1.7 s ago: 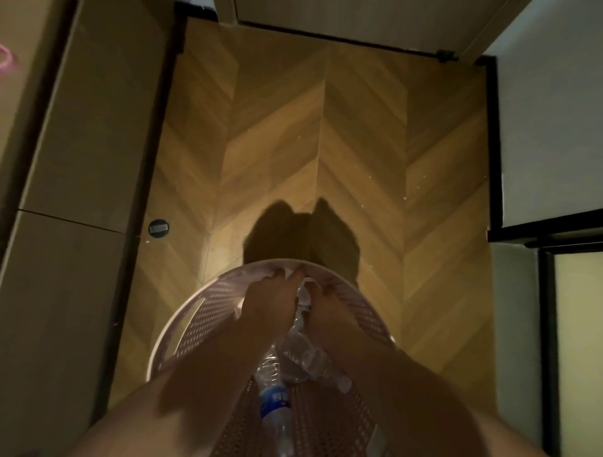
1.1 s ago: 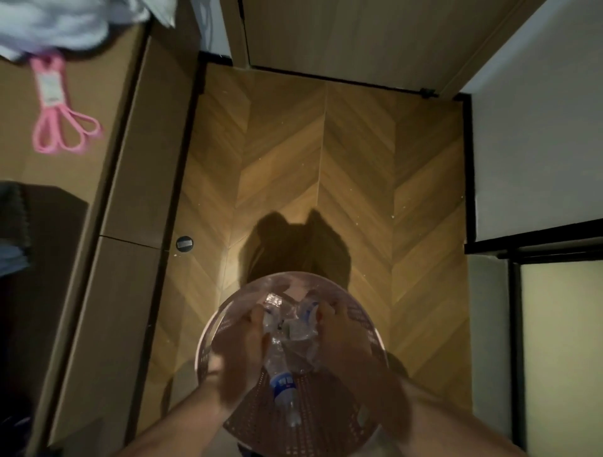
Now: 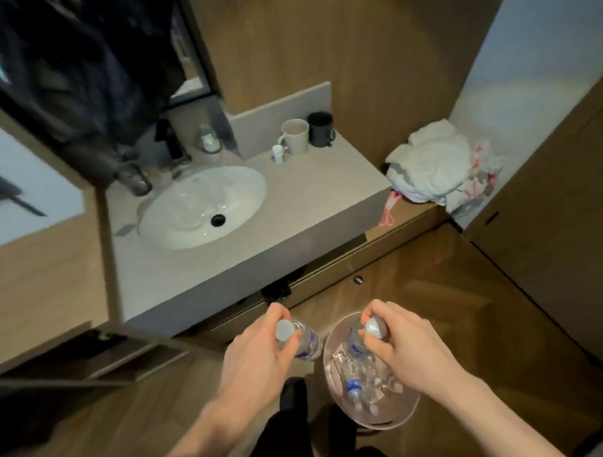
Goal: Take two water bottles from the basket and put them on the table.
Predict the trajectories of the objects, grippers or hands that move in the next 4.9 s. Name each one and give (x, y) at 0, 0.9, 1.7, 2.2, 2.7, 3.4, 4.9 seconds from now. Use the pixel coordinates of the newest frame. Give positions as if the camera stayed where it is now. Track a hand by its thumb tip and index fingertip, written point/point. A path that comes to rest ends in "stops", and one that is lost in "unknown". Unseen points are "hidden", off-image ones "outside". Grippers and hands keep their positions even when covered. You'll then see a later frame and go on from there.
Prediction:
blue-label water bottle: (302, 341) outside outside hidden hidden hidden hidden
blue-label water bottle: (360, 339) outside outside hidden hidden hidden hidden
left hand: (301, 327)/(287, 324) outside unknown
right hand: (358, 336)/(364, 327) outside outside outside unknown

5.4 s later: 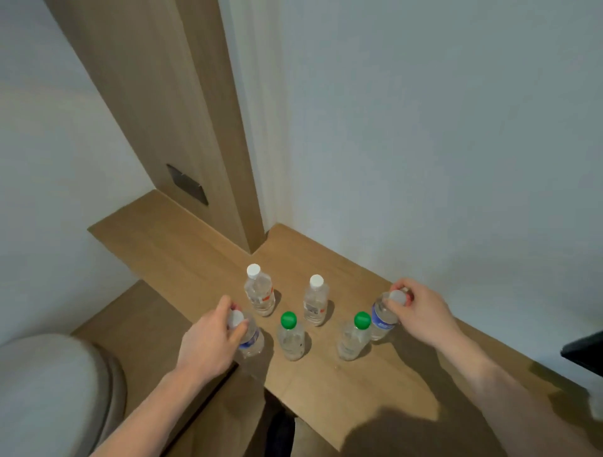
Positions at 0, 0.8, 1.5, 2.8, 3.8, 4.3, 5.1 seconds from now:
blue-label water bottle: (247, 335) (249, 305) (262, 324) hidden hidden hidden hidden
blue-label water bottle: (384, 315) (349, 293) (378, 310) hidden hidden hidden hidden
left hand: (247, 316)/(234, 314) (257, 305)/(256, 290) (358, 386)/(381, 335) unknown
right hand: (387, 301)/(393, 298) (359, 287)/(372, 280) (436, 429)/(466, 398) unknown

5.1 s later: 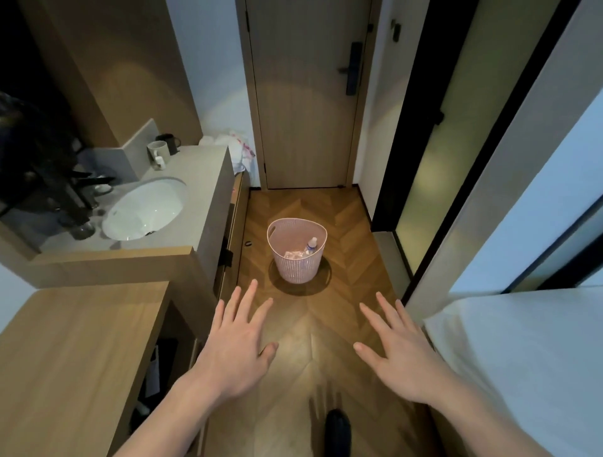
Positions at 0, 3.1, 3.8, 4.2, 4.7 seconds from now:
blue-label water bottle: hidden (299, 263) (297, 264) (286, 240) (284, 198)
blue-label water bottle: (310, 247) (303, 233) (305, 235) (303, 223) (299, 178)
left hand: (282, 333)/(273, 287) (316, 256)/(318, 262) (312, 258)/(313, 265) (294, 241)/(292, 243) (288, 198)/(288, 200)
right hand: (354, 338)/(360, 297) (309, 242)/(313, 239) (312, 245)/(313, 244) (309, 232)/(308, 231) (309, 187)/(310, 188)

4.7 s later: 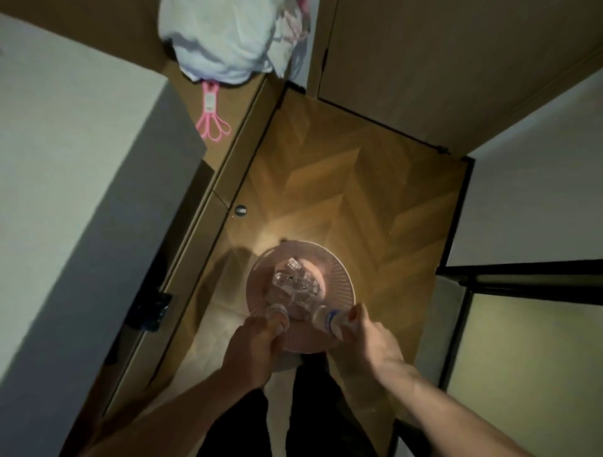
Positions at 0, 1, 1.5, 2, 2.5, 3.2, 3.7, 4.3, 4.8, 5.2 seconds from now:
blue-label water bottle: (329, 319) outside hidden hidden hidden hidden hidden hidden hidden hidden

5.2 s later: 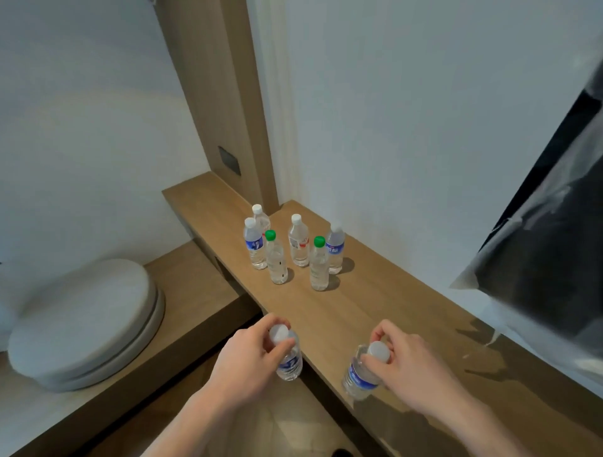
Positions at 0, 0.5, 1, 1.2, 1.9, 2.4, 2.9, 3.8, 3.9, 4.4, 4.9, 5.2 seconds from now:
blue-label water bottle: (286, 355) (293, 284) (292, 261) (293, 258) hidden hidden hidden hidden hidden hidden hidden hidden
blue-label water bottle: (365, 372) (357, 316) (333, 283) (329, 280) (330, 286) (330, 286) hidden hidden hidden hidden hidden hidden
left hand: (294, 336)/(290, 327) (299, 276)/(300, 270) (298, 261)/(302, 257) (297, 260)/(303, 253) (320, 269)/(338, 256) outside unknown
right hand: (359, 359)/(373, 351) (352, 290)/(362, 289) (331, 266)/(338, 264) (328, 260)/(334, 262) (347, 308)/(383, 295) outside unknown

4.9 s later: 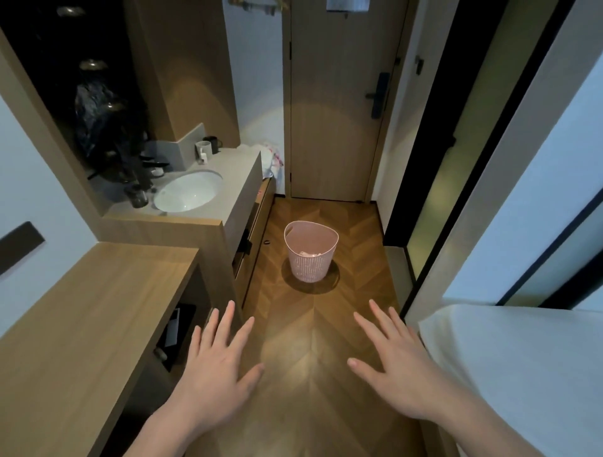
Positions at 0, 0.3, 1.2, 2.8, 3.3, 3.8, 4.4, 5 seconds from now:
water bottle with green-and-white cap: hidden hidden hidden (305, 249) (305, 229) (305, 206) (306, 153) (303, 158)
clear water bottle with white cap: hidden hidden hidden (320, 253) (320, 233) (320, 209) (318, 156) (306, 157)
left hand: (268, 353)/(254, 309) (290, 270)/(284, 239) (311, 195)/(302, 184) (318, 252)/(319, 248) unknown
right hand: (348, 354)/(355, 306) (349, 284)/(360, 255) (347, 192)/(350, 182) unknown

